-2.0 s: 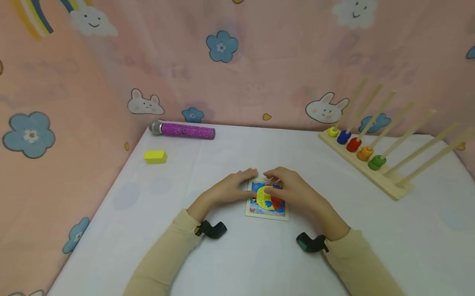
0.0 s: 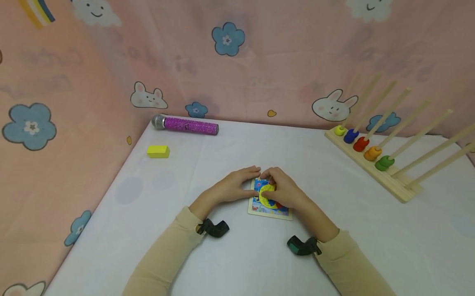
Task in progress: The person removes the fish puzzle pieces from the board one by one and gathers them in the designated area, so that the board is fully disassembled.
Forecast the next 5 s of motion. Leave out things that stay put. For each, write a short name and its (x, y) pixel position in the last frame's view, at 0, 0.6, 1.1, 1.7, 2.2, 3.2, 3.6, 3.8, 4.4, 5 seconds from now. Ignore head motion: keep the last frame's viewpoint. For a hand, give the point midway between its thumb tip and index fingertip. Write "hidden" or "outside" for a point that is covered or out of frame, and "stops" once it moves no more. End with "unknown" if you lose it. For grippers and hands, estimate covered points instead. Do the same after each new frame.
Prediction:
blue corner puzzle piece: (260, 185) (262, 184) (273, 181) (308, 177) stops
right hand: (268, 185) (268, 183) (281, 178) (317, 174) (321, 174) (321, 172) (315, 171) (310, 173) (286, 180) (275, 186)

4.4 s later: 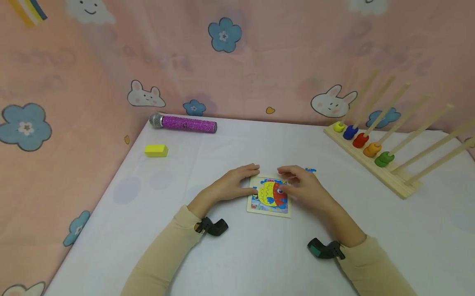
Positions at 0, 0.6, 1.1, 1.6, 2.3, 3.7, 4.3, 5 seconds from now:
yellow, red and blue edge puzzle piece: (270, 184) (270, 184) (268, 184) (268, 184) (268, 183) (301, 173) (331, 175) (329, 175)
right hand: (284, 177) (274, 184) (274, 185) (274, 184) (276, 183) (309, 172) (338, 174) (338, 174)

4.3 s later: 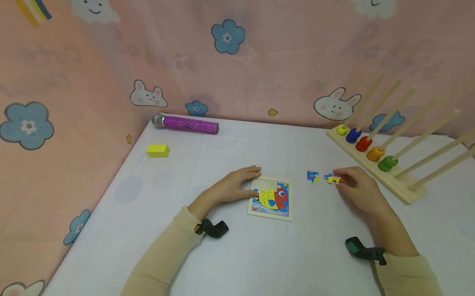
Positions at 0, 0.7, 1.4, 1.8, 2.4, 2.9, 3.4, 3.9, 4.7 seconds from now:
right hand: (340, 177) (340, 177) (341, 174) (340, 172) (324, 176) (303, 183) (288, 187) (287, 190) (287, 191)

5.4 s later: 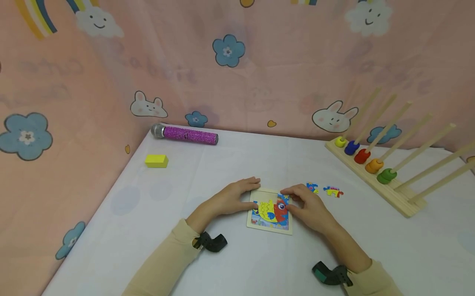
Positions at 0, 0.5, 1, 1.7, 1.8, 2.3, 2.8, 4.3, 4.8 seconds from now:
fish-eye corner puzzle piece: (283, 201) (283, 200) (285, 198) (307, 193) (314, 190) (343, 193) (353, 194) stops
right hand: (289, 199) (289, 198) (291, 196) (313, 190) (321, 189) (349, 190) (360, 190) (311, 194) (290, 199)

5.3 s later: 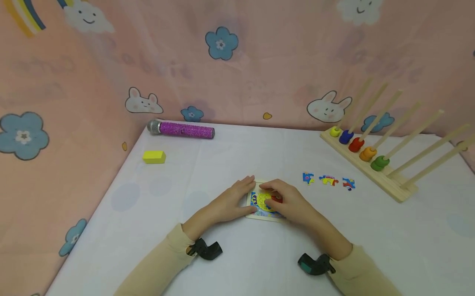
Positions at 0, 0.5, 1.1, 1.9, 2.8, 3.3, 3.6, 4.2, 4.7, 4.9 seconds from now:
yellow and blue fish-tail puzzle piece: (258, 198) (258, 198) (258, 199) (258, 198) (264, 191) (293, 188) (313, 188) (311, 195) stops
right hand: (268, 193) (266, 198) (266, 198) (265, 198) (271, 191) (301, 188) (319, 188) (316, 194) stops

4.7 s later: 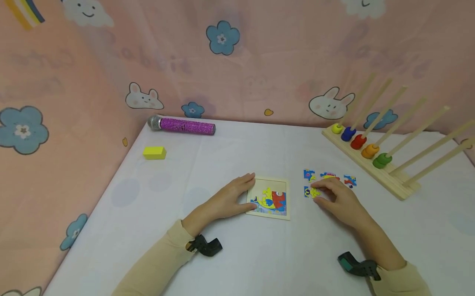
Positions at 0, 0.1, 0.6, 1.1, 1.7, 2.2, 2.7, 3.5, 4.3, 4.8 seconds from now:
yellow fish-body puzzle piece: (269, 197) (269, 197) (269, 197) (269, 197) (269, 197) (269, 197) (267, 196) (266, 195) (268, 194) (289, 190)
right hand: (317, 191) (318, 191) (315, 188) (301, 190) (279, 192) (273, 194) (273, 194) (275, 192) (276, 190) (297, 187)

